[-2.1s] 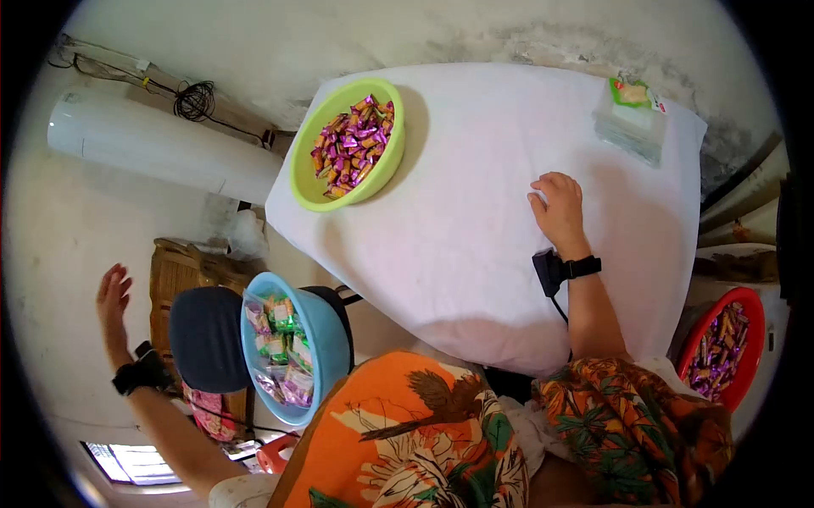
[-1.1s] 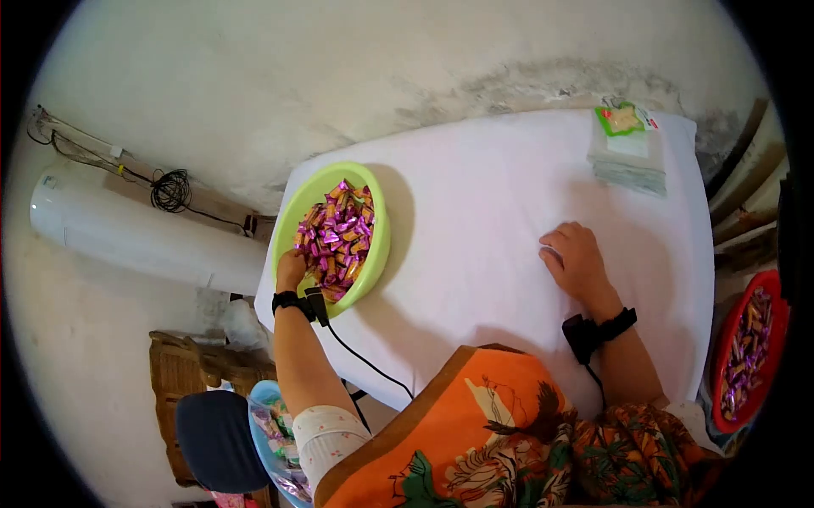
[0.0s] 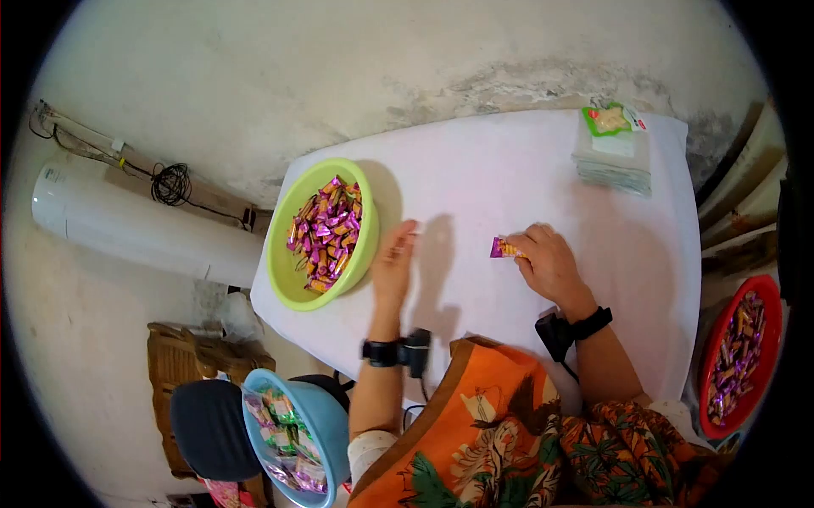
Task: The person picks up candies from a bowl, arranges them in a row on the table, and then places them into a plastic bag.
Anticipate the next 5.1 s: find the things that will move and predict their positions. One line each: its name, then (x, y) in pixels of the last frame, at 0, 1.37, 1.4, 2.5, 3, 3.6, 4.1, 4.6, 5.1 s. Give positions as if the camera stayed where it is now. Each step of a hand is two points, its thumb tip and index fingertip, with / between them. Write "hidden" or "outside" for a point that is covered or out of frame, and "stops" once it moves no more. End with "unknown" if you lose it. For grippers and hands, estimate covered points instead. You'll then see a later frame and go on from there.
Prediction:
purple and orange wrapped candy: hidden (484, 266) (487, 265) hidden hidden (519, 255) stops
purple and orange wrapped candy: hidden hidden hidden hidden hidden (339, 186) (468, 248) stops
left hand: (413, 236)/(410, 221) (458, 289)/(469, 271) (468, 290)/(481, 272) (466, 214)/(465, 206) (463, 219)/(464, 213) (450, 215)/(452, 209) (440, 211)/(440, 198) (439, 219)/(439, 208) (442, 235)/(443, 225)
right hand: (522, 254)/(513, 240) (498, 271)/(490, 243) (498, 271)/(489, 246) (348, 195)/(345, 190) (359, 197)/(355, 191) (344, 183)/(345, 181) (473, 238)/(478, 236) (329, 192)/(326, 187) (336, 192)/(337, 184)

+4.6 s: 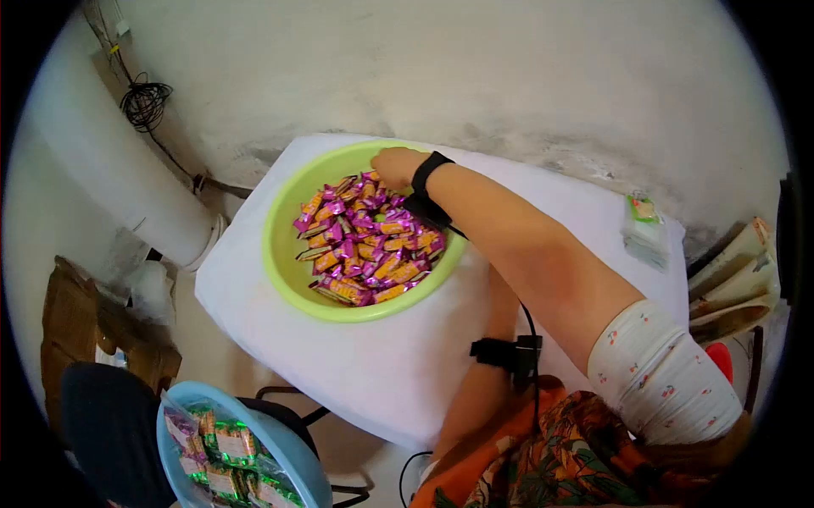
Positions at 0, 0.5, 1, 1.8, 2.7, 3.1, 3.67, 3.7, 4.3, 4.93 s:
purple and orange wrapped candy: hidden hidden (374, 165) (569, 263) stops
purple and orange wrapped candy: hidden hidden hidden hidden (365, 183) (547, 211) (590, 263) stops
left hand: (515, 250)/(513, 240) (516, 267)/(514, 257) (519, 248)/(514, 241) (523, 242)/(519, 237) (523, 247)/(519, 240) (525, 240)/(521, 231) (524, 241)/(519, 234) (525, 242)/(518, 233) (526, 245)/(520, 238) (505, 234)/(510, 229)
right hand: (388, 178)/(380, 171) (388, 183)/(389, 175) (387, 170)/(391, 162) (434, 194)/(425, 176) (373, 182)/(368, 179) (567, 220)/(563, 214) (469, 212)/(446, 200) (445, 204)/(422, 193) (390, 203)/(390, 195) (554, 306)/(560, 300)

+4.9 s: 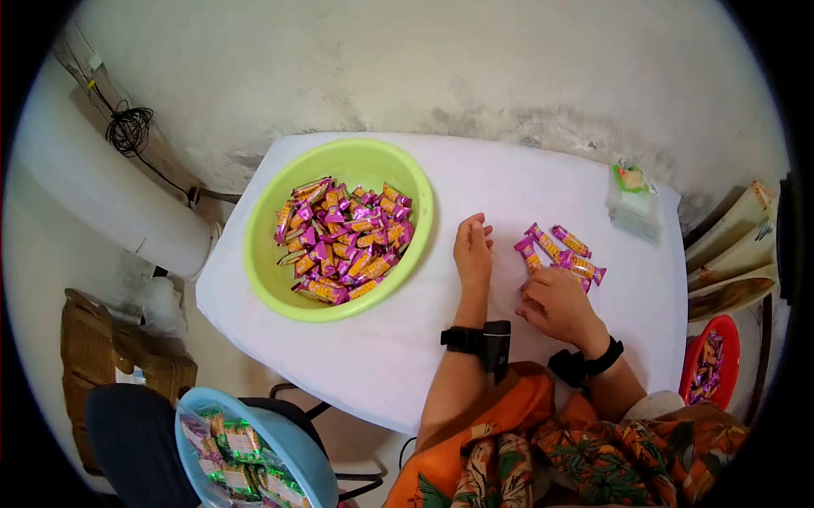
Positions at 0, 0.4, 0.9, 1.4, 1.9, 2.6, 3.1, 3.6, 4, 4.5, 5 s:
purple and orange wrapped candy: hidden hidden hidden hidden (462, 278) (490, 293) stops
purple and orange wrapped candy: hidden hidden hidden hidden hidden hidden (380, 199) (438, 304) (448, 304) stops
left hand: (476, 220)/(482, 213) (475, 226)/(476, 219) (256, 197)/(250, 189) (287, 216)/(276, 215) (454, 296)/(449, 269) (317, 199)/(308, 190) (383, 218)/(370, 209) (418, 318)/(409, 305) (439, 313)/(425, 302) (435, 313)/(417, 300) (590, 265)/(587, 239)
right hand: (526, 293)/(531, 287) (492, 300)/(498, 298) (473, 331)/(476, 318) (476, 316)/(476, 307) (489, 287)/(491, 249) (490, 288)/(487, 261) (495, 286)/(490, 262) (491, 299)/(485, 280) (583, 276)/(579, 261) (603, 283)/(610, 258) (618, 273)/(617, 266)

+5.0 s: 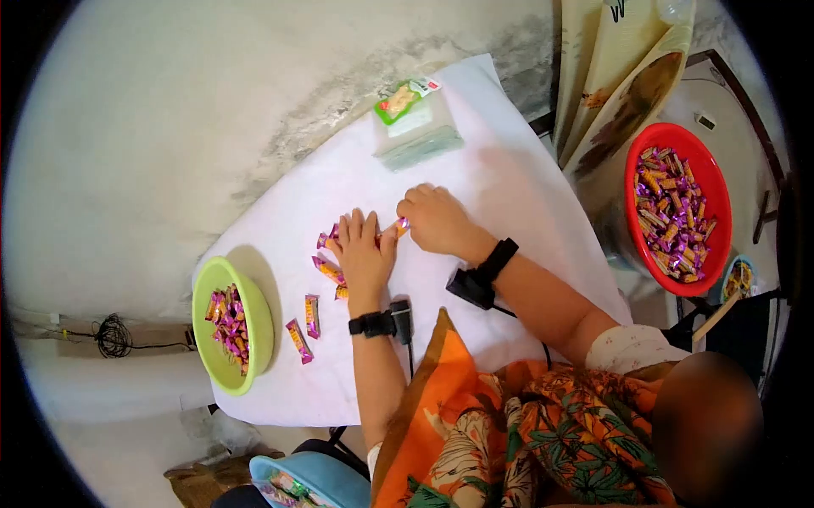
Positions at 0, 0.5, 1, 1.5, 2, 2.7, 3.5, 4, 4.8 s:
purple and orange wrapped candy: (327, 243) (321, 263) (321, 263) (321, 263) (321, 263) (321, 263) (365, 238) (362, 239) (375, 243)
purple and orange wrapped candy: (338, 231) (338, 255) (338, 255) (351, 245) (371, 243) (391, 236) stops
left hand: (386, 230)/(367, 211) (396, 248)/(385, 229) (369, 248)/(361, 237) (358, 249)/(340, 241) (367, 252)/(359, 236) (370, 247)/(361, 233) (366, 251)/(351, 238) (361, 252)/(357, 244) (361, 253)/(354, 238)
right hand: (411, 220)/(407, 214) (418, 203)/(405, 185) (403, 218)/(397, 201) (402, 233)/(397, 207) (408, 225)/(398, 204) (403, 220)/(401, 202) stops

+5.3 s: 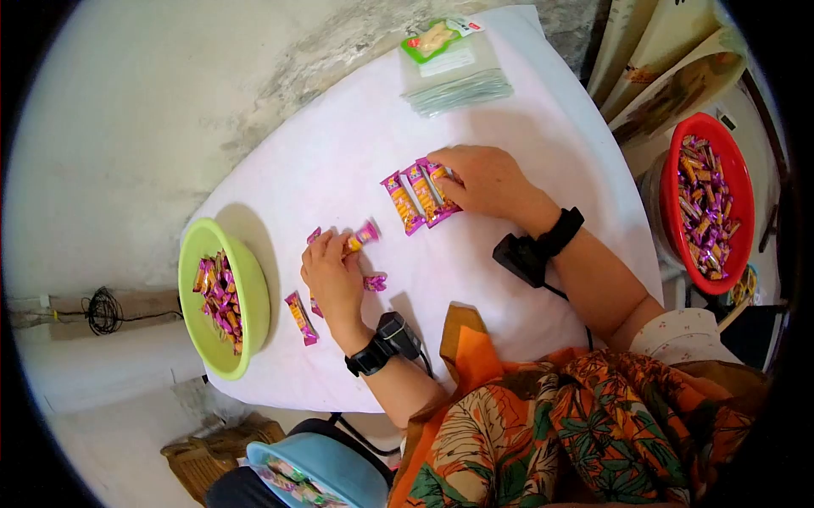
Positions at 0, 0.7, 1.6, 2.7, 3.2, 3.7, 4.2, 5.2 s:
purple and orange wrapped candy: (357, 239) (380, 212) stops
purple and orange wrapped candy: (314, 236) (314, 236) (328, 236) (363, 223) stops
purple and orange wrapped candy: (371, 282) (371, 282) (371, 282) (371, 282) (356, 285) (349, 275) (340, 226) (347, 224)
purple and orange wrapped candy: (315, 306) (315, 306) (315, 306) (315, 306) (315, 306) (315, 306) (315, 306) (327, 258)
left hand: (346, 251)/(343, 231) (385, 223)/(367, 205) (329, 244)/(308, 236) (349, 234)/(343, 221) (341, 291)/(340, 267) (348, 284)/(343, 275) (344, 229)/(337, 234) (335, 263)/(319, 252)

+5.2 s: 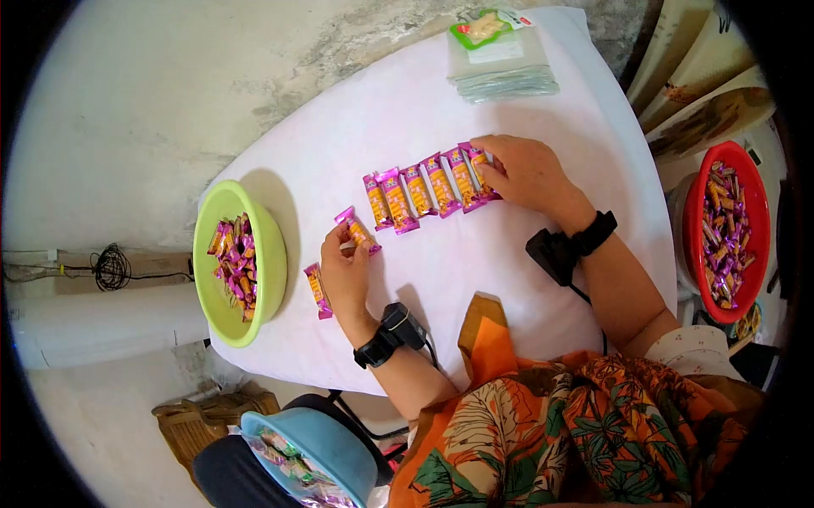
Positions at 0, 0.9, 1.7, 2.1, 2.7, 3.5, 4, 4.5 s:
purple and orange wrapped candy: (357, 231) (362, 209) (362, 209) (362, 209) (354, 199) (367, 200) (377, 201) (377, 201)
purple and orange wrapped candy: (317, 291) (309, 277) (323, 228) (345, 212) (341, 199) (345, 221) stops
left hand: (362, 238)/(346, 225) (319, 274)/(306, 269) (336, 234)/(328, 220) (345, 224)/(340, 205) (361, 212)/(355, 194) (402, 202)/(391, 173) (469, 211)/(446, 154) (472, 205)/(444, 146)

